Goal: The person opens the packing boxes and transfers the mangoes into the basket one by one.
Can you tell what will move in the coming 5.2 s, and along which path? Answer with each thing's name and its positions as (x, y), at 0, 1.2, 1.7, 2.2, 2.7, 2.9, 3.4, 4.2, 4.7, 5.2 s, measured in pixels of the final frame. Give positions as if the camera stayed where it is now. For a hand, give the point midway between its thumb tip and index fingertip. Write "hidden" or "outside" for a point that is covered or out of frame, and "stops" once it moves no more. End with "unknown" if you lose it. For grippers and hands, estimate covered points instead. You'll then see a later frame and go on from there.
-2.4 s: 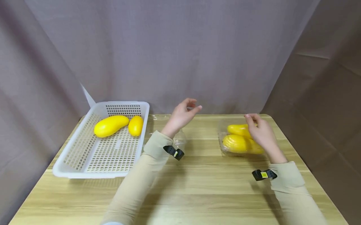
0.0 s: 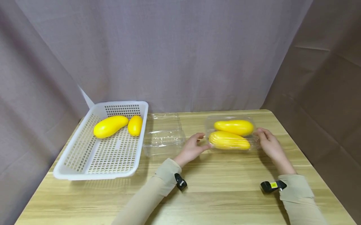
large yellow mango: (229, 141) (226, 142) (221, 141) stops
right hand: (264, 128) (260, 129) (259, 123) (234, 133) (222, 142) (221, 142) (221, 143) (220, 142) (222, 142) (231, 141)

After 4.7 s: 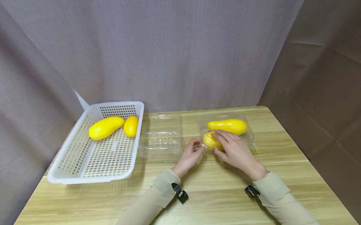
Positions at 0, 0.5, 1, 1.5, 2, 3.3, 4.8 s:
left hand: (209, 144) (210, 145) (211, 145) (211, 145) (211, 145) (233, 135) (246, 138)
right hand: (219, 141) (228, 140) (238, 135) (246, 135) (256, 135) (256, 137) (256, 138)

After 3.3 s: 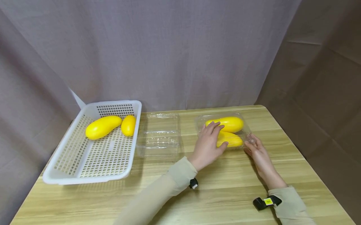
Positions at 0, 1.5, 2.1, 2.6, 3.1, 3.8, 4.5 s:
left hand: (231, 134) (244, 137) (242, 139) (242, 139) (242, 140) (241, 138) (237, 119)

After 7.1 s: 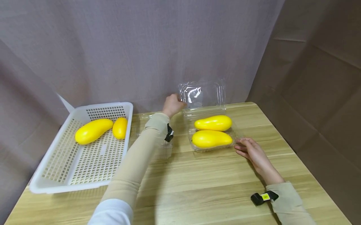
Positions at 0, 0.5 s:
left hand: (190, 102) (190, 90)

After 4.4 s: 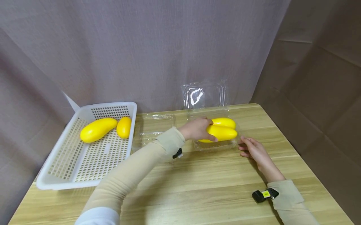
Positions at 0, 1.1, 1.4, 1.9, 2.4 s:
large yellow mango: (218, 134) (213, 127) (211, 127) (202, 123) (189, 118)
left hand: (220, 131) (216, 127) (214, 125) (206, 123) (193, 118)

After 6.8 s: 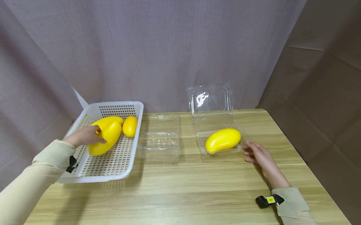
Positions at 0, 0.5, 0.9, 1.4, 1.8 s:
large yellow mango: (107, 139) (108, 142) (112, 143) (116, 142) (116, 142)
left hand: (111, 136) (116, 139) (120, 138) (126, 136) (126, 135)

